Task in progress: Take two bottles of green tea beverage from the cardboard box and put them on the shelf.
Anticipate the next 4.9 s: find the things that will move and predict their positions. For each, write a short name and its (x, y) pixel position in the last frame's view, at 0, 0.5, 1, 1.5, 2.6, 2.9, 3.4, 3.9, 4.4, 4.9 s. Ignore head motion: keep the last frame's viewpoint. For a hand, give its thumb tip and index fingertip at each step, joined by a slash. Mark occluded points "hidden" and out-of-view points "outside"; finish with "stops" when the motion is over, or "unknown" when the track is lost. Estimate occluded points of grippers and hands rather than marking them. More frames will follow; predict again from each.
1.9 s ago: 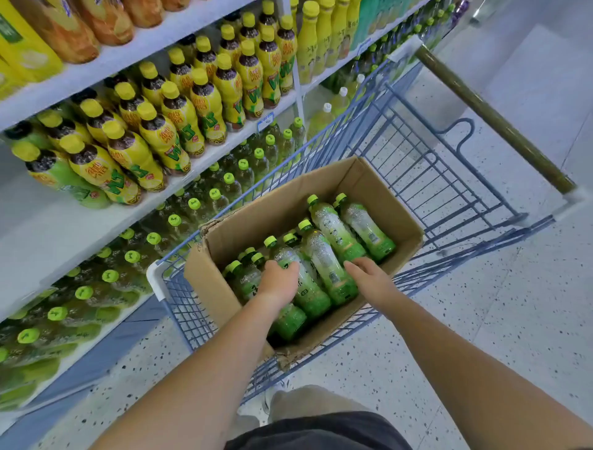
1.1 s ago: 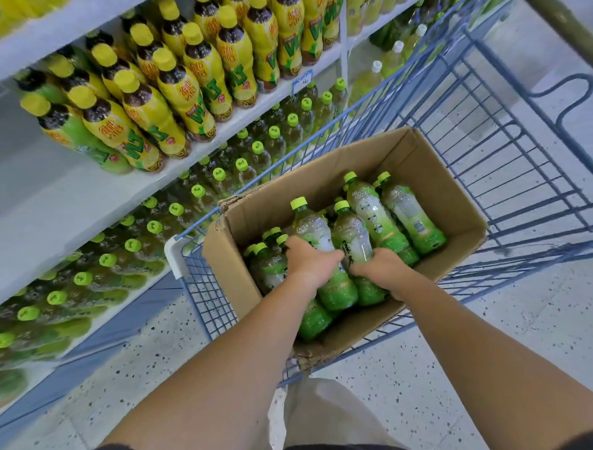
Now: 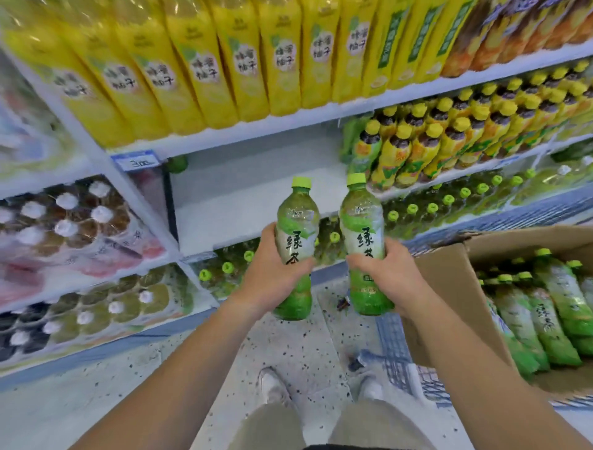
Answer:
green tea bottle: (296, 249) (218, 207) (209, 190) (210, 186) (192, 136) (191, 137) (192, 142) (200, 153) stops
green tea bottle: (363, 245) (277, 198) (258, 182) (256, 182) (222, 126) (218, 124) (217, 130) (224, 146) stops
left hand: (312, 259)/(291, 231) (239, 221)/(222, 210) (226, 194)/(211, 186) (232, 206)/(215, 194) (208, 155)/(192, 155) (208, 153)/(194, 158) (206, 163)/(199, 163) (215, 188)/(202, 178) (226, 230)/(219, 218) (252, 277)/(252, 267)
right hand: (343, 256)/(353, 248) (265, 216)/(273, 203) (248, 197)/(252, 184) (250, 210)/(258, 194) (223, 154)/(226, 145) (219, 152)/(222, 142) (219, 152)/(226, 149) (236, 179)/(237, 170) (263, 218)/(263, 209) (311, 279)/(316, 264)

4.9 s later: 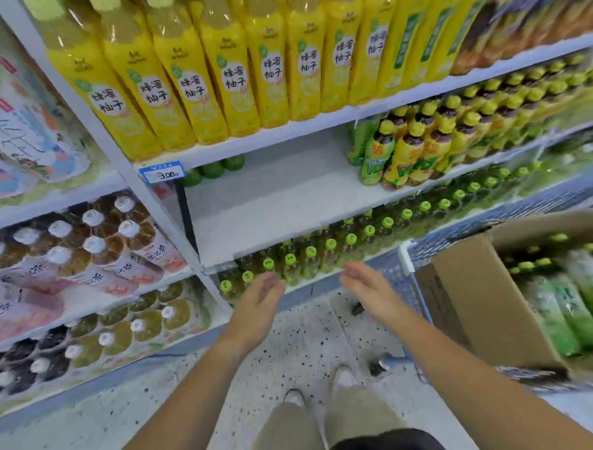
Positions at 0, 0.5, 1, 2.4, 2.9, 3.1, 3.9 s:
green tea bottle: hidden (535, 315) (535, 315) (525, 308) (566, 299) (560, 291) (317, 294)
green tea bottle: hidden outside outside (589, 296) outside (592, 296) (386, 274)
left hand: (283, 278)/(279, 269) (427, 290)/(425, 292) outside/(578, 292) (536, 310)/(523, 309) (581, 305)/(551, 295) (571, 298)/(545, 284) (332, 295)/(312, 274)
right hand: (340, 275)/(341, 262) (501, 315)/(498, 300) outside (582, 294)/(585, 299) outside/(579, 306) (584, 308)/(577, 298) (368, 279)/(376, 262)

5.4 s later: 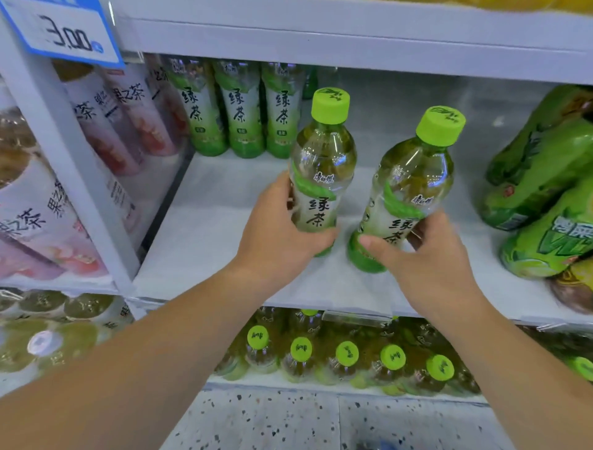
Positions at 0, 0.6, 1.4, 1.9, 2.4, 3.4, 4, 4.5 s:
green tea bottle: (319, 174) (326, 131) (328, 102) (326, 98) (327, 103) (323, 138) stops
green tea bottle: (404, 193) (387, 143) (375, 107) (371, 104) (371, 109) (361, 142) stops
left hand: (338, 230)/(318, 185) (324, 189)/(309, 169) (328, 145)/(309, 145) (325, 141)/(306, 142) (321, 140)/(308, 144) (291, 205)/(283, 205) (249, 298)/(269, 288) unknown
right hand: (359, 238)/(392, 204) (356, 202)/(375, 180) (354, 151)/(369, 138) (351, 146)/(361, 138) (350, 147)/(361, 138) (374, 221)/(385, 223) (485, 438)/(492, 393) unknown

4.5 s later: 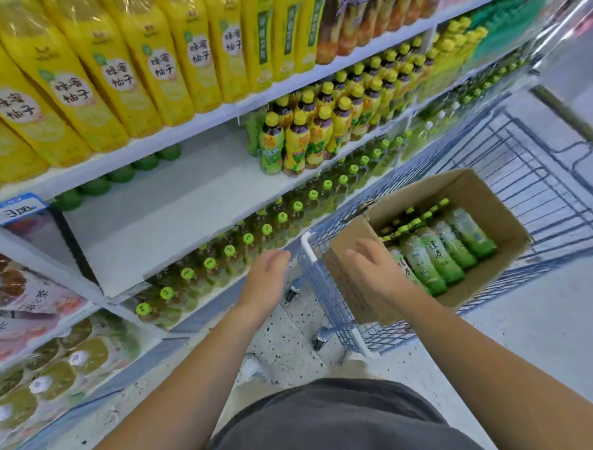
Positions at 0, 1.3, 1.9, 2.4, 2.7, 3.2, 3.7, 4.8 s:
green tea bottle: (422, 264) (422, 264) (419, 259) (432, 251) (447, 241) (389, 246) (202, 227) (189, 177)
green tea bottle: (440, 254) (440, 254) (433, 250) (445, 248) (461, 237) (424, 223) (264, 207) (223, 169)
left hand: (290, 250)/(292, 254) (434, 248)/(400, 248) (434, 267)/(400, 257) (445, 258)/(420, 254) (454, 250)/(432, 240) (380, 247)/(365, 233) (227, 239)/(209, 231) (208, 187)/(194, 177)
right hand: (350, 246)/(358, 237) (453, 252)/(455, 244) (435, 266)/(437, 258) (445, 258)/(443, 254) (457, 257)/(450, 248) (404, 242)/(403, 228) (266, 230)/(274, 214) (221, 186)/(227, 165)

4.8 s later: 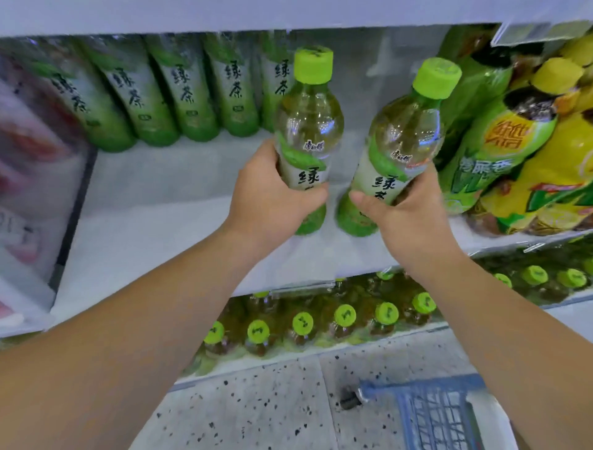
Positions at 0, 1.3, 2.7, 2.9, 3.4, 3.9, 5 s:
green tea bottle: (307, 141) (327, 79) (321, 65) (322, 78) (320, 102) stops
green tea bottle: (397, 150) (379, 78) (366, 67) (364, 81) (359, 100) stops
left hand: (327, 189)/(310, 158) (321, 136)/(305, 121) (327, 116)/(309, 113) (325, 115)/(307, 120) (296, 154)/(279, 164) (278, 340)/(276, 262) unknown
right hand: (350, 196)/(383, 159) (357, 132)/(368, 118) (352, 112)/(359, 111) (355, 112)/(358, 114) (347, 162)/(347, 162) (419, 319)/(408, 281) unknown

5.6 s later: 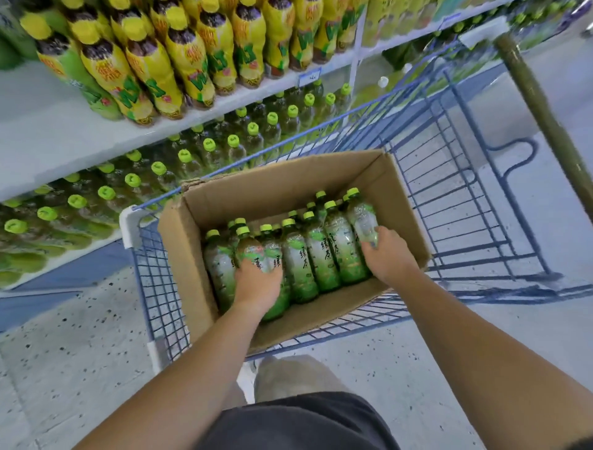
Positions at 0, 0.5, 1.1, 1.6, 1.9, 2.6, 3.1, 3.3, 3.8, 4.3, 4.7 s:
green tea bottle: (258, 271) (259, 271) (266, 265) (205, 257) (66, 277) outside outside outside outside outside outside
green tea bottle: (367, 227) (366, 231) (326, 248) (258, 252) (128, 265) outside outside outside outside outside outside
left hand: (277, 266)/(249, 263) (276, 264)/(238, 263) (289, 264)/(262, 259) (220, 274)/(203, 249) (105, 291)/(74, 271) outside outside outside outside outside outside
right hand: (364, 240)/(376, 232) (358, 243)/(379, 232) (311, 249)/(320, 249) (240, 262)/(248, 253) (121, 275)/(144, 265) outside outside outside outside outside outside

